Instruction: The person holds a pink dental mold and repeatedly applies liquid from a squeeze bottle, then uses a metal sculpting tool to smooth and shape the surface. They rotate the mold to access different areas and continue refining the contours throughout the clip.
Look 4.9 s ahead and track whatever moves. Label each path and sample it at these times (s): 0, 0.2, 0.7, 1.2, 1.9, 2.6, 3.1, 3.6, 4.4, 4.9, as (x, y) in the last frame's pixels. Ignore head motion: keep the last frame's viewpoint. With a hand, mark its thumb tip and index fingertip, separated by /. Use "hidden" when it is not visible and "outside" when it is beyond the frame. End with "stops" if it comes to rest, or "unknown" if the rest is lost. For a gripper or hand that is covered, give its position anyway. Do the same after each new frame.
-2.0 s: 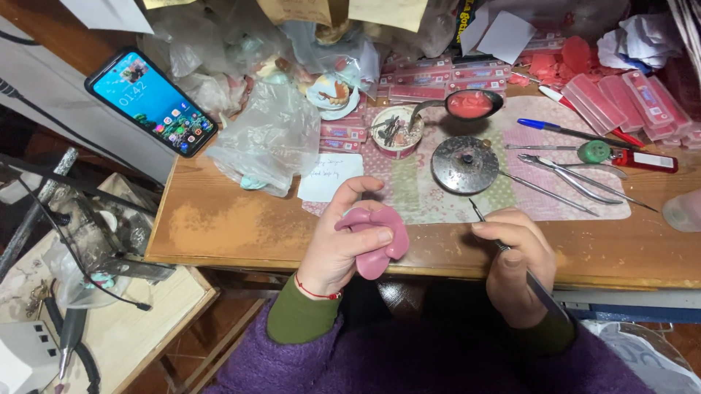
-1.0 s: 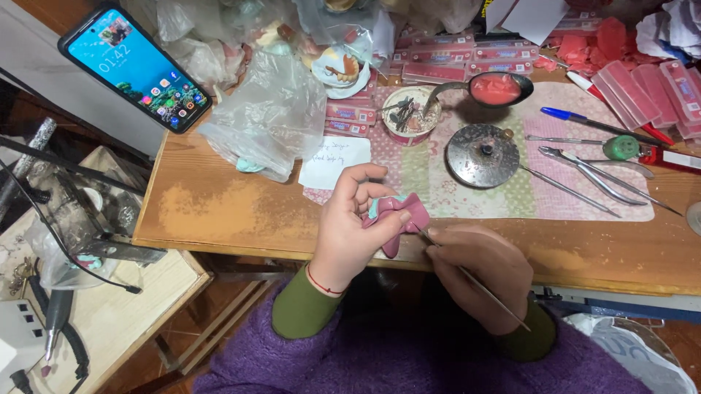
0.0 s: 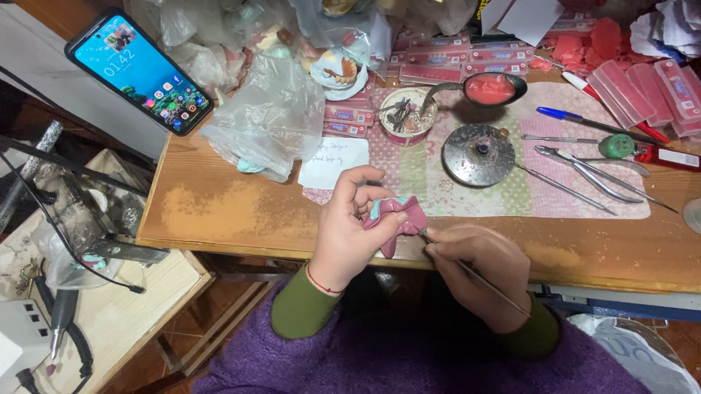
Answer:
pink wax dental mold: (394, 221) (394, 221) (388, 216) (393, 220) (392, 221) (392, 218) (393, 220) (384, 213) (388, 238) (379, 244)
metal sculpting tool: (474, 275) (475, 275) (490, 274) (469, 272) (466, 275) (471, 277) (468, 276) (490, 275) outside (504, 299)
translucent squeeze bottle: (693, 216) (693, 216) (693, 216) (693, 216) (693, 216) (693, 216) (693, 216) (693, 216) outside (460, 277)
left hand: (402, 218)/(380, 177) (403, 219)/(382, 178) (394, 210)/(369, 171) (399, 215)/(379, 178) (398, 216)/(378, 181) (398, 213)/(372, 175) (398, 215)/(373, 177) (383, 208)/(358, 166) (382, 226)/(394, 212) (368, 238)/(374, 187)
right hand: (430, 251)/(440, 248) (432, 251)/(442, 249) (440, 251)/(450, 248) (424, 251)/(436, 246) (423, 253)/(434, 251) (429, 255)/(445, 250) (427, 253)/(441, 250) (454, 252)/(470, 251) (698, 211)/outside (448, 293)/(500, 280)

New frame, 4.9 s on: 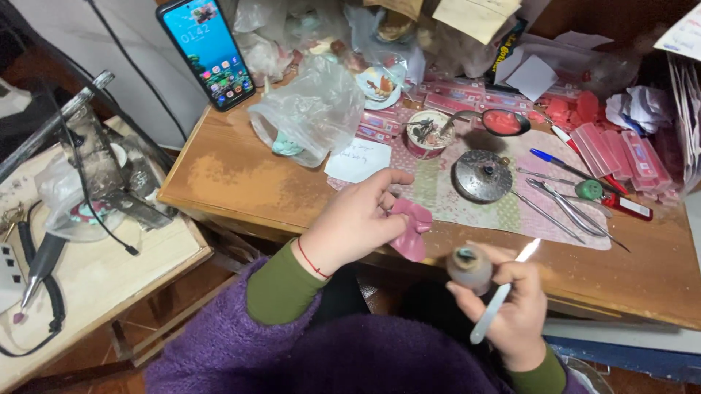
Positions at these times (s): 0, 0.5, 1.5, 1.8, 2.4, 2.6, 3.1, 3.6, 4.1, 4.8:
pink wax dental mold: (409, 228) (413, 228) (432, 256) (443, 253) (456, 252) (455, 248) (459, 243) (457, 244) (458, 244) (458, 253)
metal sculpting tool: (504, 291) (489, 287) outside outside (560, 311) (514, 311) (485, 316) (483, 311) (479, 309) (488, 321)
translucent squeeze bottle: (469, 269) (451, 265) outside outside outside stops
left hand: (402, 219)/(410, 180) (412, 222)/(413, 172) (421, 251)/(440, 235) (446, 250)/(450, 242) (452, 245)/(457, 230) (452, 244)/(459, 229) (456, 241)/(461, 227) (453, 241)/(459, 227) (452, 241)/(459, 226) (454, 248)/(459, 233)
right hand: (454, 285)/(502, 274) (443, 282)/(485, 273) (659, 267)/outside (683, 267)/outside (545, 292)/(530, 266) (488, 286)/(501, 263) (453, 273)/(477, 280) (451, 269)/(474, 276) (452, 270)/(466, 273) (460, 283)/(478, 286)

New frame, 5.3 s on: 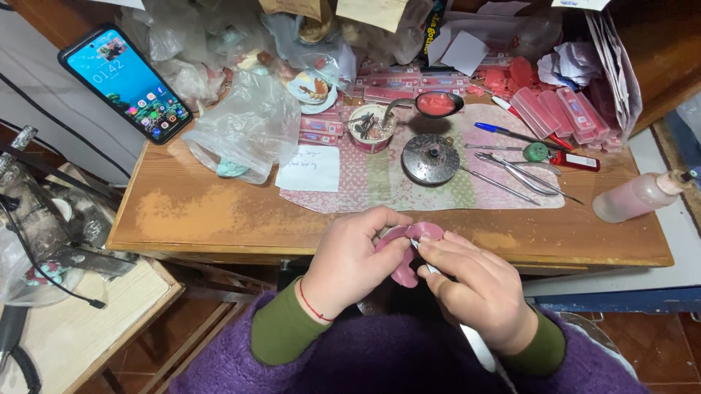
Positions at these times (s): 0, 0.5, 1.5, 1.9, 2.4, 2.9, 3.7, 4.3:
pink wax dental mold: (407, 247) (402, 257) (404, 294) (400, 301) (397, 302) (394, 302) (406, 283) (408, 294)
metal sculpting tool: (457, 312) (481, 292) (495, 286) (485, 285) (479, 286) (479, 288) (499, 276) (510, 279)
left hand: (404, 240)/(408, 228) (402, 248)/(400, 236) (405, 291)/(403, 280) (401, 299)/(403, 284) (398, 302)/(404, 286) (393, 300)/(404, 286) (400, 285)/(412, 266) (404, 285)/(428, 247)
right hand: (421, 274)/(436, 273) (436, 278)/(452, 271) (454, 302)/(475, 294) (452, 304)/(471, 292) (451, 302)/(466, 292) (456, 300)/(464, 292) (479, 278)/(484, 274) (493, 271)/(473, 260)

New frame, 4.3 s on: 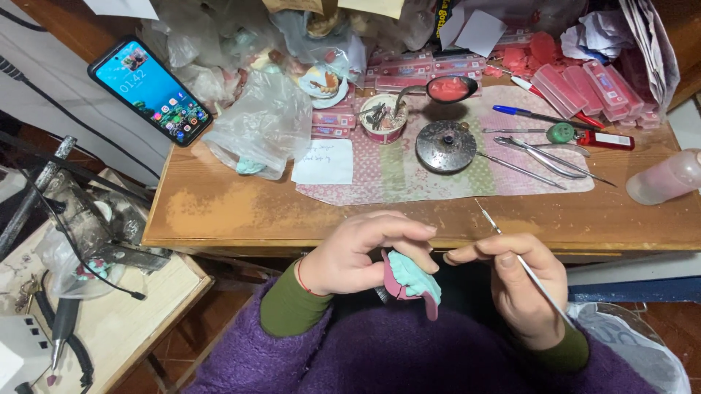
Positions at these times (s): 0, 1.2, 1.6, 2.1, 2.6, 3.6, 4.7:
pink wax dental mold: (411, 280) (409, 242) (417, 242) (420, 250) (420, 225) (409, 221) (388, 220)
metal sculpting tool: (524, 264) (649, 289) outside outside (690, 214) (511, 252) (523, 249)
translucent squeeze bottle: (666, 178) (666, 178) (666, 178) (666, 178) (678, 183) (470, 239) (483, 231)
left hand: (407, 271)/(429, 233) (405, 237)/(403, 186) (413, 235)/(417, 188) (414, 241)/(428, 203) (405, 227)/(410, 182) (395, 214)/(392, 172) (380, 221)/(393, 164)
right hand: (505, 256)/(484, 245) (591, 253)/(635, 267) (686, 329)/(692, 344) (664, 244)/(697, 282) (642, 201)/(696, 215) (456, 260)/(502, 253) (468, 254)/(513, 245)

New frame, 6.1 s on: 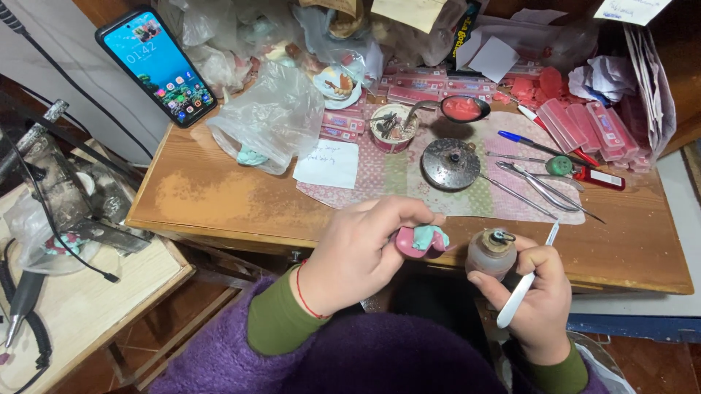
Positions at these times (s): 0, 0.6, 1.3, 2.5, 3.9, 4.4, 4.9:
pink wax dental mold: (421, 240) (416, 239) (412, 233) (414, 249) (418, 255) (414, 250) (416, 245)
metal sculpting tool: (529, 275) (505, 275) (503, 282) (609, 282) (526, 279) (482, 307) (482, 310)
translucent squeeze bottle: (492, 254) (461, 257) (461, 267) (581, 249) (644, 210) stops
left hand: (410, 234)/(425, 214) (408, 226)/(408, 181) (402, 218)/(400, 176) (412, 231)/(414, 195) (423, 255)/(426, 220) (421, 248)/(421, 226) (425, 247)/(419, 225)
right hand: (476, 277)/(519, 269) (444, 280)/(496, 270) (449, 287)/(493, 286) (546, 265)/(599, 276) (525, 272)/(501, 244) (447, 280)/(462, 270) (442, 278)/(464, 272)

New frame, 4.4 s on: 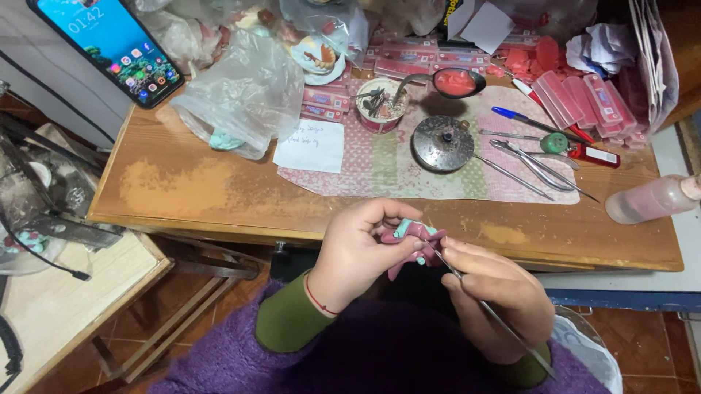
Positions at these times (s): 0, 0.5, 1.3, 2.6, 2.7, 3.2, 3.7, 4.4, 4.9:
metal sculpting tool: (485, 306) (485, 310) (476, 310) (498, 298) (499, 298) (500, 294) (495, 294) (488, 300) (477, 301)
left hand: (417, 241)/(418, 217) (423, 242)/(417, 218) (408, 244)/(414, 226) (415, 246)/(412, 225) (415, 245)/(412, 225) (412, 246)/(410, 225) (413, 245)/(407, 224) (414, 240)/(401, 221) (415, 237)/(399, 218)
right hand: (447, 277)/(464, 268) (442, 275)/(467, 270) (429, 271)/(450, 273) (446, 271)/(475, 274) (447, 270)/(475, 274) (452, 268)/(477, 270) (451, 266)/(476, 271) (445, 258)/(467, 266) (442, 257)/(462, 266)

